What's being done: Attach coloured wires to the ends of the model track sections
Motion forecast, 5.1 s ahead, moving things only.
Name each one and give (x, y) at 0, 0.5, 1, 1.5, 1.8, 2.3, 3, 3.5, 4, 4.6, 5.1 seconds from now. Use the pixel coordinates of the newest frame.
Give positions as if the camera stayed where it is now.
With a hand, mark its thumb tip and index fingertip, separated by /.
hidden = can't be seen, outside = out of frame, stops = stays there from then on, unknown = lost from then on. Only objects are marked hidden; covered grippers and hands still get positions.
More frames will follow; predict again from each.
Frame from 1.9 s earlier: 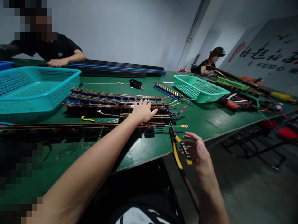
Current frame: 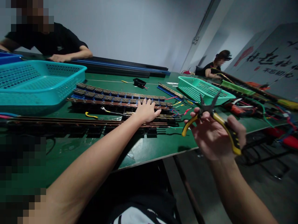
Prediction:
yellow-handled needle-nose pliers: (209, 116) (182, 97) (175, 94) (171, 90) (170, 90) (173, 91) (179, 102) (176, 100) (174, 101) (168, 107) (176, 98)
left hand: (161, 110)/(154, 104) (161, 110)/(155, 104) (168, 102)/(161, 110) (162, 93)/(159, 96) (164, 92)/(161, 98) (164, 97)/(161, 99) (155, 105)/(147, 102) stops
right hand: (228, 113)/(206, 117) (191, 87)/(184, 93) (183, 95)/(179, 100) (175, 92)/(170, 101) (176, 86)/(171, 100) (177, 88)/(173, 98) (185, 92)/(177, 98) (179, 90)/(174, 98) (168, 100)/(173, 100) (162, 110)/(163, 106) (177, 91)/(172, 95)

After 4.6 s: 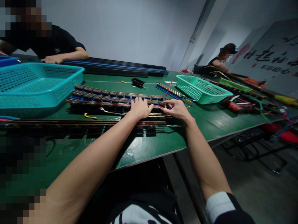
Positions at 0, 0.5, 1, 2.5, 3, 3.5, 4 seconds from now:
yellow-handled needle-nose pliers: (167, 106) (174, 97) (176, 96) (180, 103) (169, 113) (179, 105) (186, 103)
right hand: (161, 109)/(161, 105) (174, 90)/(170, 94) (173, 93)/(174, 91) (176, 106)/(177, 100) (165, 114)/(164, 111) (178, 104)/(175, 103) (186, 101)/(186, 98)

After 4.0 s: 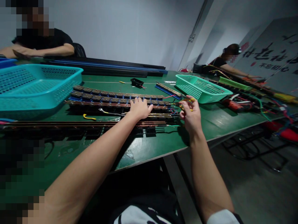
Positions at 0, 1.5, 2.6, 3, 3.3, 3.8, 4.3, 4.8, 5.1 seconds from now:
yellow-handled needle-nose pliers: (185, 103) (172, 116) (186, 111) (187, 112) (194, 119) (182, 120) (177, 124) (182, 121) (189, 119)
right hand: (185, 100)/(186, 98) (173, 118)/(165, 110) (187, 107)/(187, 106) (189, 111)/(194, 102) (199, 119)/(204, 109) (178, 121)/(179, 115) (177, 125)/(171, 117) (176, 122)/(179, 116) (189, 116)/(190, 114)

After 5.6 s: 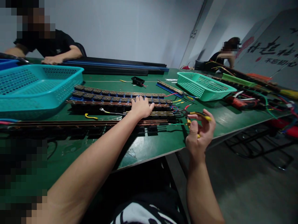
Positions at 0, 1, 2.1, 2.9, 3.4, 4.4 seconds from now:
yellow-handled needle-nose pliers: (193, 119) (180, 143) (203, 112) (177, 90) (173, 95) (176, 95)
right hand: (192, 121)/(203, 111) (176, 147)/(174, 137) (206, 116)/(222, 102) (174, 94)/(176, 84) (173, 98)/(168, 91) (175, 98)/(173, 90)

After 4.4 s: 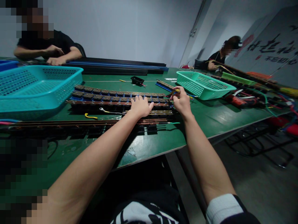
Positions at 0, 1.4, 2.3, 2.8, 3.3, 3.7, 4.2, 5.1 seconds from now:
yellow-handled needle-nose pliers: (175, 94) (189, 94) (170, 101) (182, 95) (184, 94) (186, 95) (191, 103) (173, 110)
right hand: (174, 97)/(172, 89) (191, 95)/(192, 86) (173, 104)/(165, 98) (178, 91)/(175, 94) (186, 90)/(183, 88) (184, 95)/(188, 88) (194, 107)/(200, 93) (178, 114)/(167, 108)

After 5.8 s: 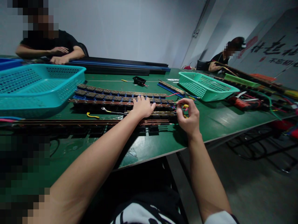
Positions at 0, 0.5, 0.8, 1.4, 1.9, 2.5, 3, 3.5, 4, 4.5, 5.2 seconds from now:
yellow-handled needle-nose pliers: (183, 108) (193, 105) (190, 106) (197, 117) (197, 117) (184, 122) (181, 122) (192, 116) (196, 118) (200, 136) (180, 140)
right hand: (178, 109)/(177, 104) (194, 102)/(194, 100) (191, 104)/(191, 100) (202, 114)/(204, 110) (204, 115)/(205, 110) (177, 122)/(176, 121) (176, 124)/(175, 120) (206, 113)/(200, 114) (200, 118)/(204, 111) (220, 142)/(216, 129) (174, 151)/(172, 145)

